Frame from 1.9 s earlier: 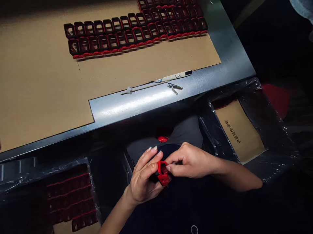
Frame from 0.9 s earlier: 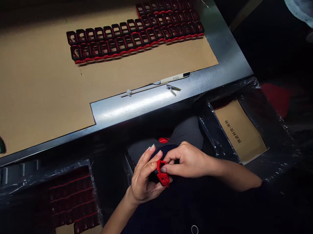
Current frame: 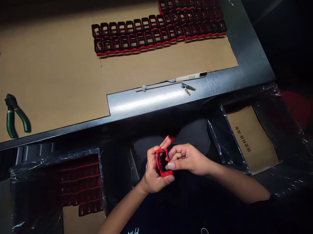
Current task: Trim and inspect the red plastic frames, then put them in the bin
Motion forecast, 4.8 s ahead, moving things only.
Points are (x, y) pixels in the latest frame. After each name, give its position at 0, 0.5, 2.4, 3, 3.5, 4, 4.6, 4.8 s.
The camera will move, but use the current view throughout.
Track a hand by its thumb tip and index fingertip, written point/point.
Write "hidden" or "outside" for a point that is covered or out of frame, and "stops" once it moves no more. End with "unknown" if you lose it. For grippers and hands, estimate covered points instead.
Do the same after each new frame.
red and black plastic frame: (164, 162) (165, 160) hidden hidden hidden hidden (72, 217) (72, 217)
red and black plastic frame: (222, 27) (222, 27) (222, 27) (217, 31) (166, 137) (170, 145) (172, 148) (173, 149)
red and black plastic frame: (215, 28) (215, 28) (215, 28) (211, 33) (162, 148) (156, 153) (160, 163) (162, 163)
right hand: (167, 168)/(169, 163) (168, 162)/(168, 159) (167, 128)/(168, 128) (210, 35)/(214, 30) (169, 151)/(164, 148) (166, 131)/(161, 136) (180, 145)/(173, 151) (179, 145)/(173, 153)

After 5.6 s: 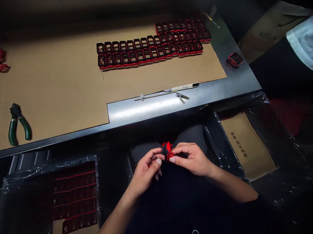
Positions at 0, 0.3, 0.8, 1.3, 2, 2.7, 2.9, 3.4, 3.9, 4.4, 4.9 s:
red and black plastic frame: (167, 151) (165, 157) (164, 159) (166, 158) (170, 161) (170, 161) (167, 162) (159, 159) (158, 164) (168, 165) (170, 164)
red and black plastic frame: (156, 166) (155, 165) (156, 165) (158, 166) (158, 169) (158, 168) (157, 167) (149, 167) (148, 168) (156, 169) (157, 169)
metal nail clipper: (182, 97) (182, 97) (182, 97) (182, 97) (182, 97) (182, 97) (182, 97) (183, 97) (181, 153) (182, 168) (183, 169)
left hand: (161, 158)/(162, 149) (165, 161)/(166, 148) (169, 169)/(162, 143) (165, 167)/(164, 144) (168, 171)/(156, 147) (174, 172)/(158, 146) (174, 172)/(157, 144) (162, 165)/(159, 147) (168, 181)/(159, 152) (171, 176)/(166, 153) (171, 176)/(168, 155)
right hand: (170, 160)/(168, 158) (170, 163)/(165, 164) (170, 159)/(166, 157) (175, 155)/(169, 152) (177, 165)/(176, 163) (179, 162)/(168, 159) (174, 160)/(168, 162) (178, 112)/(183, 104) (184, 155)/(178, 148) (179, 178)/(178, 176) (180, 178)/(178, 176)

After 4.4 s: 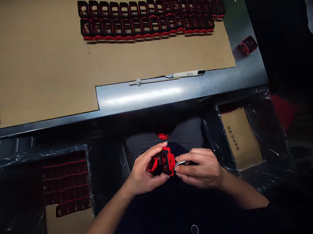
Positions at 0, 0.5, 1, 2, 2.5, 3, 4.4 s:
red and black plastic frame: (168, 161) (169, 161) (168, 162) (149, 163) (152, 168) (159, 175) (158, 171)
red and black plastic frame: (154, 165) (154, 166) (153, 166) (155, 163) (143, 175) (149, 179) (148, 175)
metal nail clipper: (181, 162) (182, 164) (181, 168) (189, 101) (186, 85) stops
left hand: (168, 170)/(164, 147) (168, 169)/(166, 148) (167, 169)/(166, 149) (156, 182)/(150, 148) (158, 178)/(144, 157) (162, 182)/(152, 165) (165, 182)/(153, 155)
right hand: (177, 172)/(176, 171) (178, 173)/(176, 170) (179, 176)/(175, 174) (188, 108)/(191, 103) (170, 144)/(165, 140) (161, 171)/(156, 173) (167, 156)/(159, 154)

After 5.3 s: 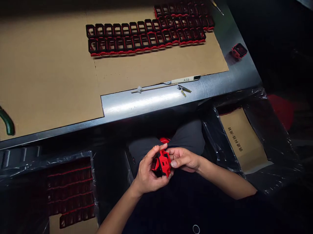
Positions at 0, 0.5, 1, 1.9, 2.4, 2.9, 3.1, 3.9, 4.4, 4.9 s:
red and black plastic frame: (165, 163) (163, 162) (163, 164) (164, 157) outside (51, 229) (53, 226) (53, 226) (53, 226) hidden
red and black plastic frame: (156, 165) (154, 165) (155, 166) (152, 164) hidden hidden hidden (175, 146) (165, 149) (168, 150)
left hand: (170, 171)/(159, 146) (170, 174)/(160, 148) (172, 175)/(162, 155) (169, 176)/(153, 146) outside unknown
right hand: (171, 165)/(161, 159) (170, 165)/(163, 160) (165, 168)/(163, 163) (162, 165)/(156, 162) (135, 165)/(138, 163) (136, 158)/(142, 155) (136, 159)/(141, 157) (173, 139)/(171, 132) (174, 146)/(167, 147) (169, 158)/(168, 153)

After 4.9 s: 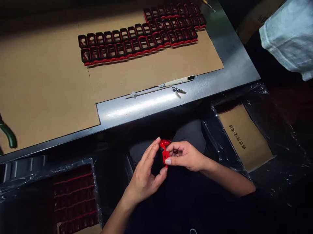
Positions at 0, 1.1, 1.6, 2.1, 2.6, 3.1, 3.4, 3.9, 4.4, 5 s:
red and black plastic frame: (165, 155) (164, 155) (165, 156) (166, 155) (168, 156) (169, 160) (170, 162) (169, 158) (169, 151) (151, 155)
left hand: (164, 167)/(159, 144) (171, 165)/(161, 144) (165, 164)/(160, 144) (166, 161)/(159, 141) (167, 163)/(158, 149) (166, 164)/(169, 152) (179, 178)/(168, 159) (169, 164)/(168, 158) (163, 159)/(160, 148) (156, 166)/(149, 145)
right hand: (165, 164)/(165, 157) (166, 159)/(163, 161) (172, 154)/(167, 156) (171, 152)/(167, 151) (169, 161)/(169, 158) (174, 170)/(172, 163) (178, 156)/(169, 157) (178, 157)/(170, 151) (171, 162)/(169, 157) (173, 134)/(164, 135)

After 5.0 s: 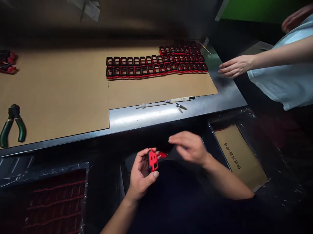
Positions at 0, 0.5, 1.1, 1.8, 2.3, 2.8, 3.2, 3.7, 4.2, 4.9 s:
red and black plastic frame: (153, 161) (163, 175) (167, 175) (167, 174) (168, 174) (168, 175) (166, 174) (145, 177) (153, 175) (158, 179)
metal nail clipper: (180, 107) (180, 157) (178, 176) (178, 176) (179, 176) (178, 177) (176, 178) (179, 109) (180, 105) (180, 105)
left hand: (158, 171)/(152, 151) (168, 185)/(160, 160) (171, 187)/(165, 161) (172, 190)/(164, 160) (173, 194)/(164, 160) (172, 196)/(165, 161) (171, 194)/(162, 161) (152, 196)/(143, 164) (161, 191)/(146, 162) (166, 191)/(153, 166)
right hand: (175, 143)/(167, 143) (182, 157)/(178, 150) (175, 187)/(175, 185) (176, 188)/(175, 186) (176, 188)/(175, 186) (176, 188)/(175, 187) (175, 189)/(172, 189) (178, 109)/(179, 106) (162, 181)/(155, 173) (160, 166)/(160, 173)

